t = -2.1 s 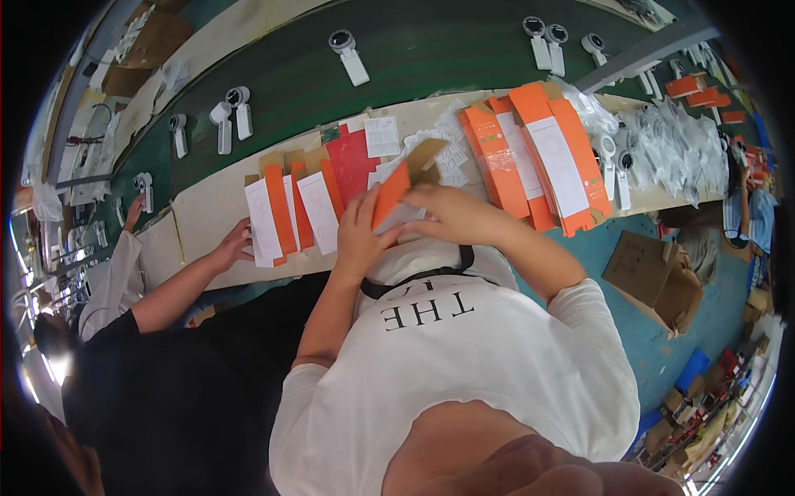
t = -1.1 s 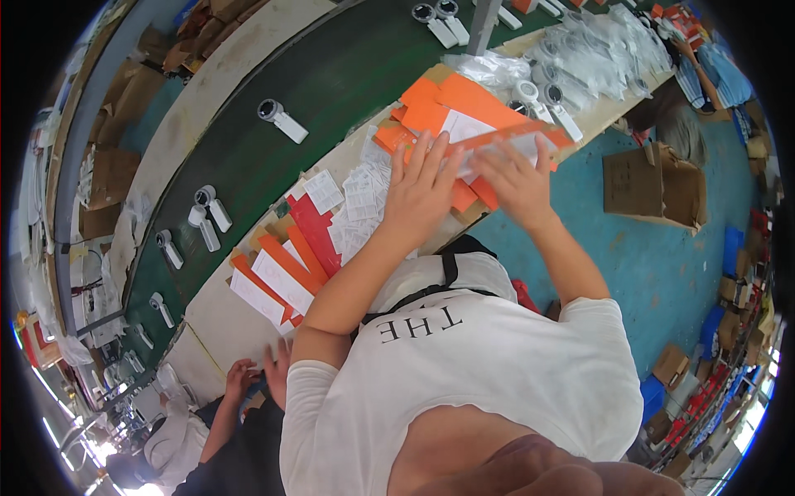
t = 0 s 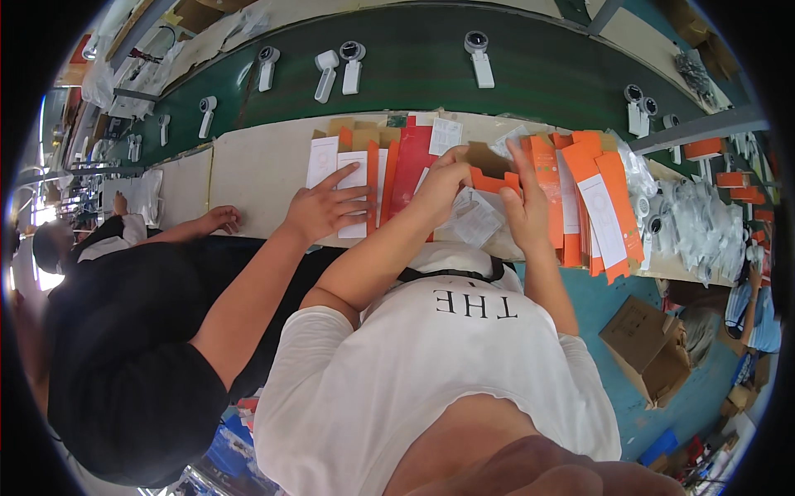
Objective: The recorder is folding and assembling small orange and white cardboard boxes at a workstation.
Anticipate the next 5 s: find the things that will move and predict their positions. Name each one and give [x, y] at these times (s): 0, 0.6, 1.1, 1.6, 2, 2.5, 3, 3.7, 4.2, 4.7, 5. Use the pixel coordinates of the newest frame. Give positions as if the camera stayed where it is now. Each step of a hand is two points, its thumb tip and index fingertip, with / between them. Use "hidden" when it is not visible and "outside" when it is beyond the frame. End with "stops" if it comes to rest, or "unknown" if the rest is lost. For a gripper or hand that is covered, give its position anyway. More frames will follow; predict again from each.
orange and white cardboard box: [491, 184] [484, 196] [482, 209] [434, 189] [386, 182] [461, 202] [475, 184] [327, 167] [336, 175] stops
orange and white cardboard box: [602, 211] [602, 211] [602, 211] [602, 211] [602, 211] [602, 211] [602, 211] [603, 203] [575, 208] [531, 167] [497, 170]
left hand: [470, 175]/[480, 151] [471, 191]/[470, 177] [478, 202]/[480, 183] [437, 192]/[423, 158] [363, 176]/[384, 164] [401, 181]/[421, 184] [456, 246]/[437, 184] [329, 179]/[296, 161] [520, 209]/[542, 190] [496, 205]/[483, 150] [488, 169]/[477, 134]
right hand: [501, 184]/[510, 152] [505, 172]/[499, 143] [499, 196]/[489, 180] [512, 155]/[493, 143] [487, 186]/[486, 176] [491, 229]/[480, 213] [493, 181]/[491, 174] [583, 218]/[605, 197] [545, 231]/[543, 215] [532, 175]/[542, 157] [502, 181]/[502, 163]

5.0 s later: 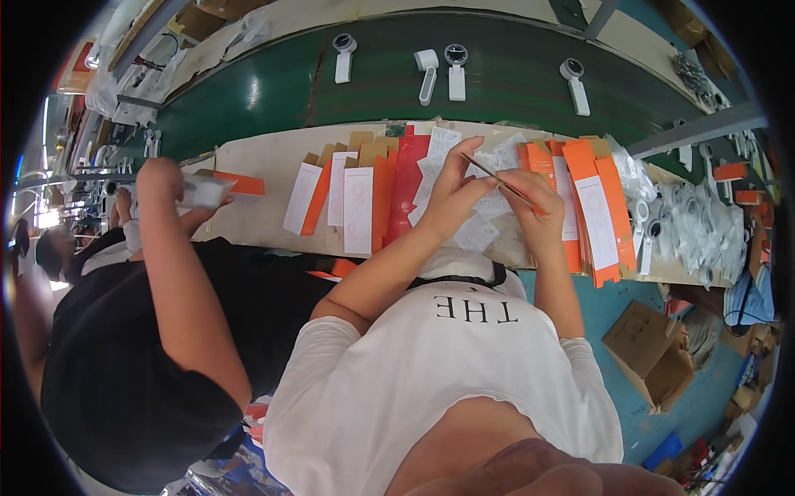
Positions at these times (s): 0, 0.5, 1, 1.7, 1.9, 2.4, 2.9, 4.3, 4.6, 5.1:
orange and white cardboard box: [499, 181] [480, 180] [484, 190] [486, 202] [482, 204] [408, 215] [377, 192] [451, 199] [482, 197] [326, 148]
left hand: [491, 180]/[479, 143] [472, 184]/[485, 155] [467, 174]/[462, 155] [479, 199]/[485, 182] [482, 200]/[480, 178] [343, 163]/[352, 159] [360, 179]/[338, 161] [403, 189]/[418, 190] [439, 203]/[432, 208] [339, 183]/[298, 172]
right hand: [504, 191]/[504, 173] [483, 197]/[502, 148] [490, 182]/[500, 145] [500, 191]/[486, 168] [491, 194]/[478, 168] [489, 187]/[492, 169] [478, 219]/[461, 205] [473, 224]/[466, 211] [486, 228]/[489, 212] [539, 188]/[552, 146]

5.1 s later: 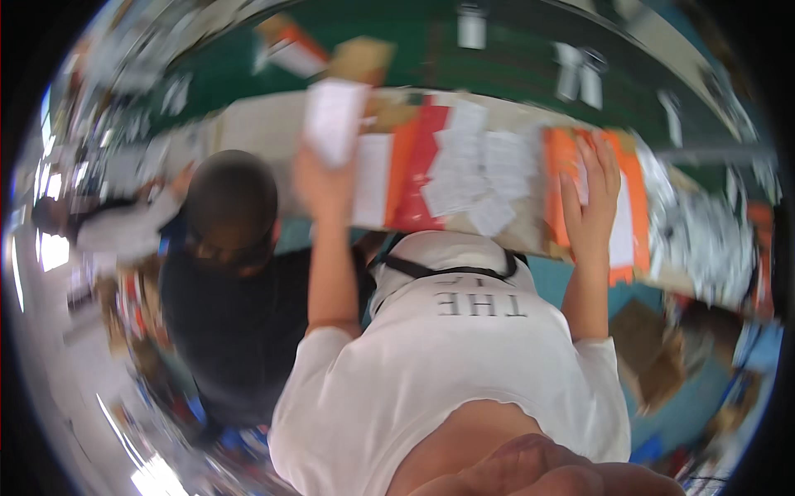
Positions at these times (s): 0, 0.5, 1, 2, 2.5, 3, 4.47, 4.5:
orange and white cardboard box: [338, 114] [308, 156] stops
orange and white cardboard box: [612, 211] [623, 209] [562, 180] [507, 178] [489, 171] [485, 170] [495, 186] [494, 186]
left hand: [351, 151]/[307, 138] [468, 153]/[475, 127] [505, 178]/[530, 160] [489, 166]/[488, 128] [477, 171]/[481, 144] [474, 169]/[479, 141] [487, 189]/[490, 172] [486, 188]/[490, 171]
right hand: [565, 178]/[585, 138] [606, 237]/[622, 211] [578, 212]/[588, 186] [523, 161]/[536, 131] [491, 179]/[514, 139] [491, 182]/[509, 138] [511, 186]/[500, 143] [509, 186]/[496, 144]

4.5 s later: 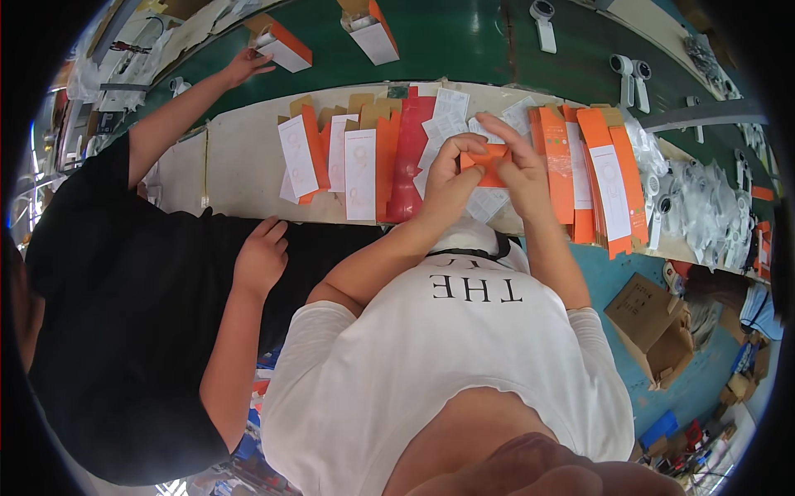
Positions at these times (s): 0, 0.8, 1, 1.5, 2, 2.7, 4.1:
orange and white cardboard box: [487, 167] [354, 175] [369, 189] [396, 139] [456, 164] [297, 148] [305, 158]
orange and white cardboard box: [611, 186] [611, 186] [611, 186] [611, 186] [611, 186] [614, 174] [537, 169]
left hand: [480, 171]/[482, 154] [307, 144]/[330, 128] [336, 160]/[355, 148] [354, 149]/[377, 140] [389, 140]/[383, 136] [276, 128]/[260, 116] [536, 143]/[541, 115]
right hand: [502, 167]/[486, 126] [454, 156]/[450, 131] [452, 149]/[449, 137] [495, 141]/[498, 131] [479, 199]/[470, 181] [597, 186]/[620, 172] [548, 215]/[536, 204]

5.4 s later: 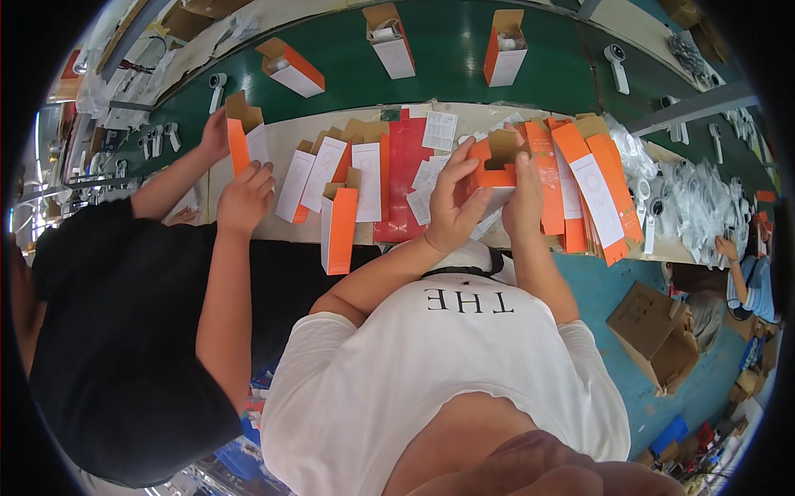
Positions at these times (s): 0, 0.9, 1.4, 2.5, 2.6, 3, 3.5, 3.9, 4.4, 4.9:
orange and white cardboard box: [497, 174] [478, 188] [427, 200] [435, 186] [431, 178] [447, 174] [297, 157] [291, 187] stops
orange and white cardboard box: [598, 192] [598, 192] [598, 192] [598, 192] [598, 192] [598, 192] [592, 185] [550, 221] [499, 153] [468, 139]
left hand: [482, 179]/[469, 156] [476, 189]/[478, 164] [438, 214]/[423, 179] [406, 173]/[423, 174] [410, 172]/[429, 172] [434, 205]/[402, 154] [296, 157]/[277, 148] [475, 134]/[481, 113] [484, 136]/[474, 108] [452, 142]/[447, 117]
right hand: [521, 157]/[508, 128] [489, 185]/[478, 148] [445, 162]/[428, 150] [457, 223]/[437, 207] [460, 223]/[439, 205] [465, 196]/[468, 182] [575, 195]/[585, 174] [552, 250]/[545, 240] [524, 153]/[523, 138] [493, 168]/[484, 152]

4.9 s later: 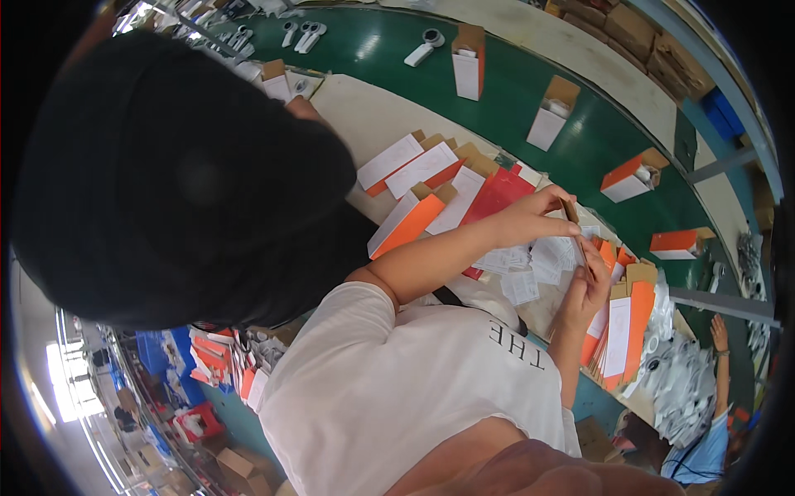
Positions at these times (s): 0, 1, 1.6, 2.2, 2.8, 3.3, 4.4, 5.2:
orange and white cardboard box: [576, 233] [578, 228] [572, 231] [548, 234] [558, 273] [453, 213] [560, 256] [394, 125]
orange and white cardboard box: [624, 330] [624, 330] [624, 330] [624, 330] [624, 330] [624, 330] [624, 330] [626, 307]
left hand: [570, 230]/[572, 207] [549, 235]/[580, 207] [574, 244]/[578, 224] [550, 236]/[556, 221] [545, 282]/[570, 251] [457, 172]/[469, 178] [523, 246]/[518, 220] [400, 123]/[385, 108]
right hand: [580, 266]/[584, 252] [588, 258]/[611, 205] [601, 232]/[600, 205] [571, 241]/[564, 223] [573, 261]/[578, 229] [539, 256]/[552, 243] [555, 277]/[557, 272] [606, 321]/[631, 318]

